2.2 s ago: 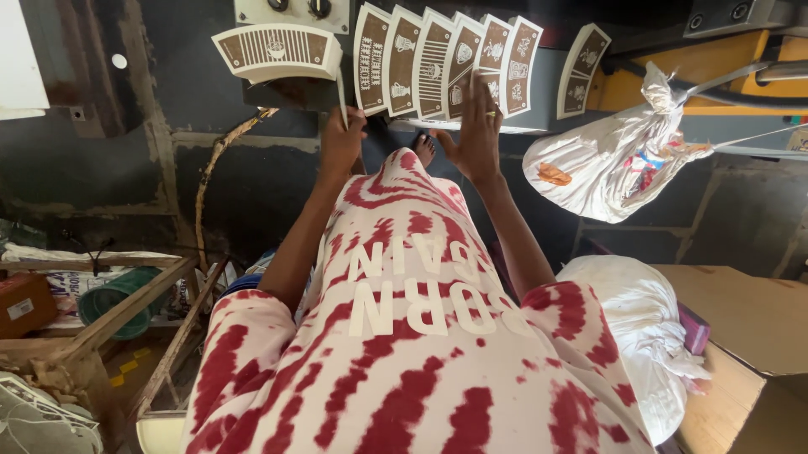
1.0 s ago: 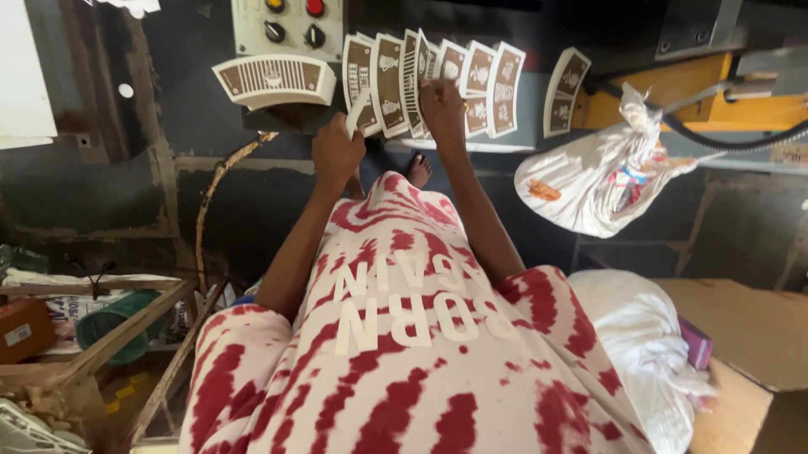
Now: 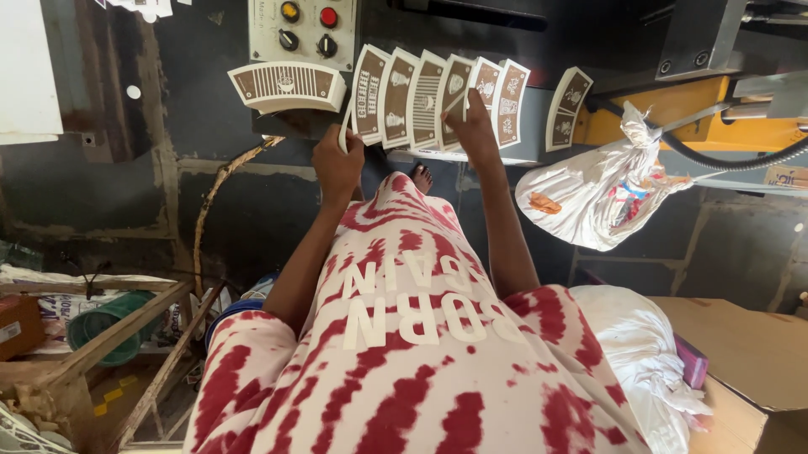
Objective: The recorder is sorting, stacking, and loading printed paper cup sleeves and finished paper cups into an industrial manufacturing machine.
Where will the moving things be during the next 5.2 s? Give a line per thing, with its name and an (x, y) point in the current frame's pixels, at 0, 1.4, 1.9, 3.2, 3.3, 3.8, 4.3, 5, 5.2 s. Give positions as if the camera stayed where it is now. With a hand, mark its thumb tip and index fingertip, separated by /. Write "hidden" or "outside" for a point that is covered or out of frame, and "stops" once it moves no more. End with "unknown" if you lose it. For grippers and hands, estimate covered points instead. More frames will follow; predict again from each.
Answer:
bunch of brown printed cup sleeves: (346, 124) (376, 101) (405, 86) (429, 73) (427, 71) (371, 60) (426, 74) (442, 84) (441, 82)
left hand: (356, 136)/(349, 138) (360, 116)/(354, 93) (388, 96)/(377, 69) (407, 75)/(397, 53) (412, 81)/(405, 60) (374, 62)/(358, 44) (421, 86)/(410, 68) (419, 63)/(428, 64) (423, 62)/(437, 71)
right hand: (442, 112)/(453, 94) (503, 112)/(514, 91) (431, 124)/(429, 119) (443, 87)/(468, 62) (454, 88)/(460, 65) (511, 75)/(503, 75) (439, 85)/(456, 66) (455, 84)/(465, 74) (459, 89)/(470, 89)

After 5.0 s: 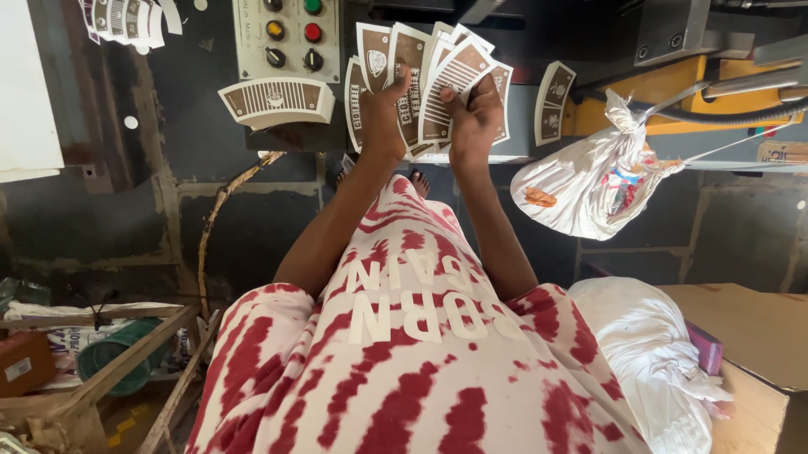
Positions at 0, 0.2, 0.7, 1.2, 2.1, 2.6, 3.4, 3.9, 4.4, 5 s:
bunch of brown printed cup sleeves: (429, 86) (429, 84) (420, 86) (399, 74) (423, 145) (405, 146) (435, 118) (485, 108) hidden hidden
left hand: (406, 66)/(415, 67) (410, 66)/(425, 74) (412, 93)/(414, 84) (400, 75)/(401, 76) (429, 115)/(408, 66) (419, 124)/(408, 85) (399, 121)/(417, 110) (454, 124)/(456, 114) (514, 105)/(503, 93) (478, 121)/(467, 107)
right hand: (442, 85)/(451, 75) (447, 89)/(458, 89) (477, 109)/(461, 96) (530, 88)/(537, 73) (419, 147)/(419, 129) (398, 203)/(430, 149) (460, 122)/(460, 113) (518, 107)/(525, 96) (666, 132)/(653, 133) (697, 126)/(701, 122)

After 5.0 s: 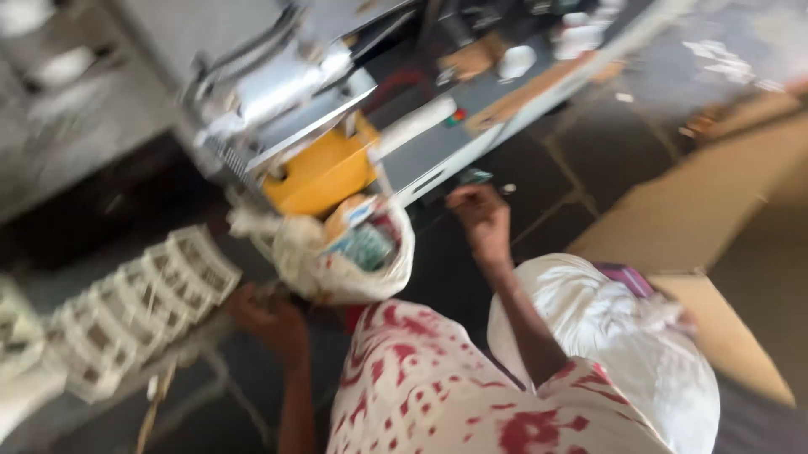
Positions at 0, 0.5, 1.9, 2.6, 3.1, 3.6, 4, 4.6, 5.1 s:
long stack of nested paper cups: hidden hidden outside hidden hidden (543, 67) (432, 158) (402, 177) (398, 175)
short stack of paper cups: (518, 62) (518, 62) (572, 114) (549, 136) (589, 75) (537, 136) hidden hidden hidden
short stack of paper cups: hidden hidden hidden hidden hidden hidden hidden (471, 141) (527, 110)
left hand: (271, 290)/(254, 284) (447, 241)/(441, 241) (552, 142)/(573, 118) (532, 155)/(515, 134) (573, 104)/(543, 74) (511, 164)/(503, 131) (388, 211)/(382, 182) (431, 177)/(432, 149) (438, 172)/(433, 145)
right hand: (453, 200)/(453, 196) (507, 119)/(510, 111) (674, 103)/(672, 102) unknown

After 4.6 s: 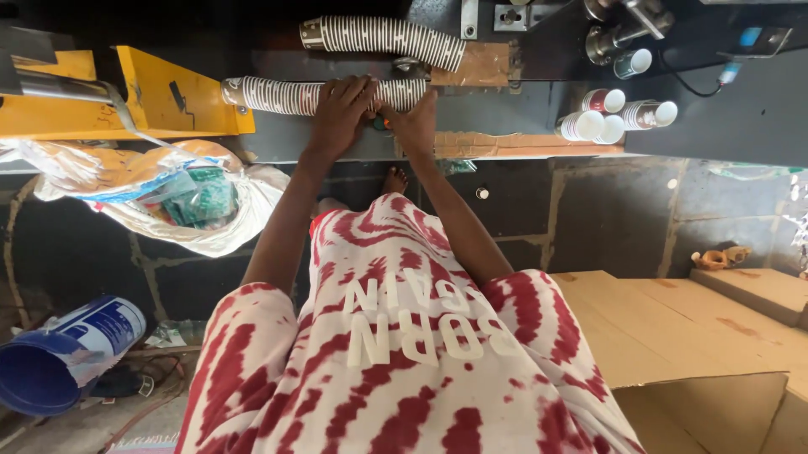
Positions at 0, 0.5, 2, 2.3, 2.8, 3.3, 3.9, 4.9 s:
long stack of nested paper cups: (326, 96) (304, 91) (336, 104) stops
short stack of paper cups: (417, 93) (483, 90) (511, 105) stops
printed paper cup: hidden hidden outside (538, 84) (527, 121) stops
clear plastic bag with green print: hidden hidden hidden hidden hidden (238, 183) (39, 121) (351, 220)
left hand: (366, 112)/(376, 80) (375, 111)/(378, 75) (367, 193)/(346, 133) (370, 196)/(347, 136) (237, 198)/(237, 191) (241, 201)/(239, 199) (205, 209)/(200, 204) (341, 229)/(341, 224)
right hand: (380, 104)/(420, 93) (485, 116)/(492, 100) (609, 29)/(615, 11) (515, 104)/(521, 90) (477, 137)/(478, 132) (296, 230)/(280, 185) (255, 242)/(251, 233) (352, 243)/(362, 187)

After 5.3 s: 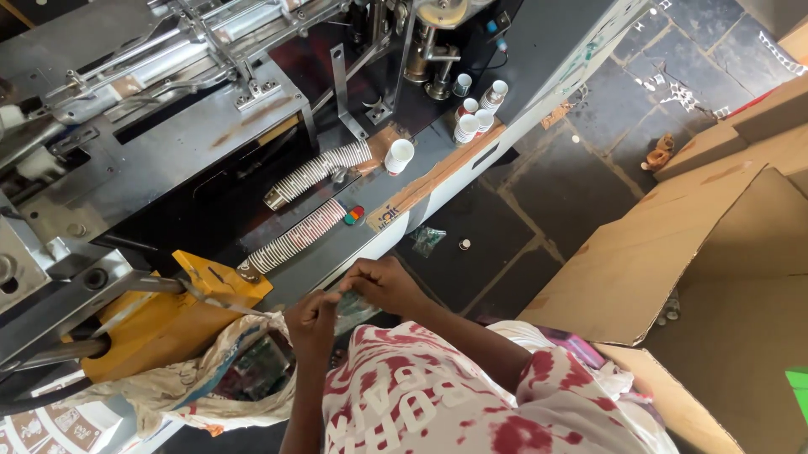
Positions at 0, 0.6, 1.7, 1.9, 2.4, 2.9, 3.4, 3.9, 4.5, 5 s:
long stack of nested paper cups: (295, 238) (295, 238) (295, 238) (295, 238) (295, 238) (295, 238) (284, 254) (375, 284) (367, 302) (359, 325)
clear plastic bag with green print: (353, 303) (362, 311) (375, 304) (382, 306) (400, 258) (390, 251) (249, 275) (329, 243) (304, 238) (288, 253)
left hand: (336, 296)/(332, 310) (347, 285)/(344, 291) (349, 285)/(354, 294) (352, 306)/(358, 305) (370, 358)/(364, 356) (349, 301)/(349, 289) (253, 286)/(237, 277) (316, 270)/(304, 241) (317, 281)/(310, 260) (336, 321)/(328, 297)
right hand: (345, 287)/(346, 288) (366, 294)/(360, 283) (384, 276)/(387, 287) (384, 305)/(385, 295) (412, 341)/(425, 318) (404, 338)/(405, 314) (325, 244)/(310, 221) (344, 257)/(338, 270) (329, 280)/(319, 256) (387, 349)/(346, 288)

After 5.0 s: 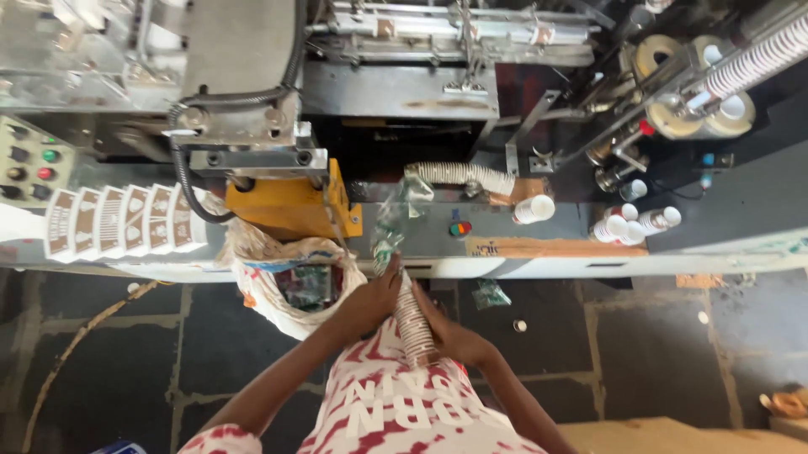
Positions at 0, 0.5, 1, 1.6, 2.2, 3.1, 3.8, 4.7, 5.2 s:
long stack of nested paper cups: (412, 322) (411, 322) (410, 312) (408, 297) (415, 293) (415, 292) (400, 292) (419, 330) (437, 312)
clear plastic bag with green print: (396, 224) (376, 277) (390, 269) (386, 271) (413, 288) (460, 292) (440, 278) (427, 324) (439, 303)
left hand: (390, 303)/(398, 280) (410, 335)/(412, 315) (394, 305)/(399, 289) (399, 304)/(405, 285) (412, 316)/(424, 290) (449, 316)/(461, 289) (440, 264)/(436, 270) (427, 312)/(427, 317) (441, 292)/(438, 303)
right hand: (415, 357)/(418, 284) (414, 336)/(410, 301) (415, 323)/(412, 291) (418, 302)/(420, 286) (411, 292)/(414, 276) (511, 286)/(501, 273) (465, 296)/(469, 274) (438, 313)/(436, 316) (442, 298)/(442, 290)

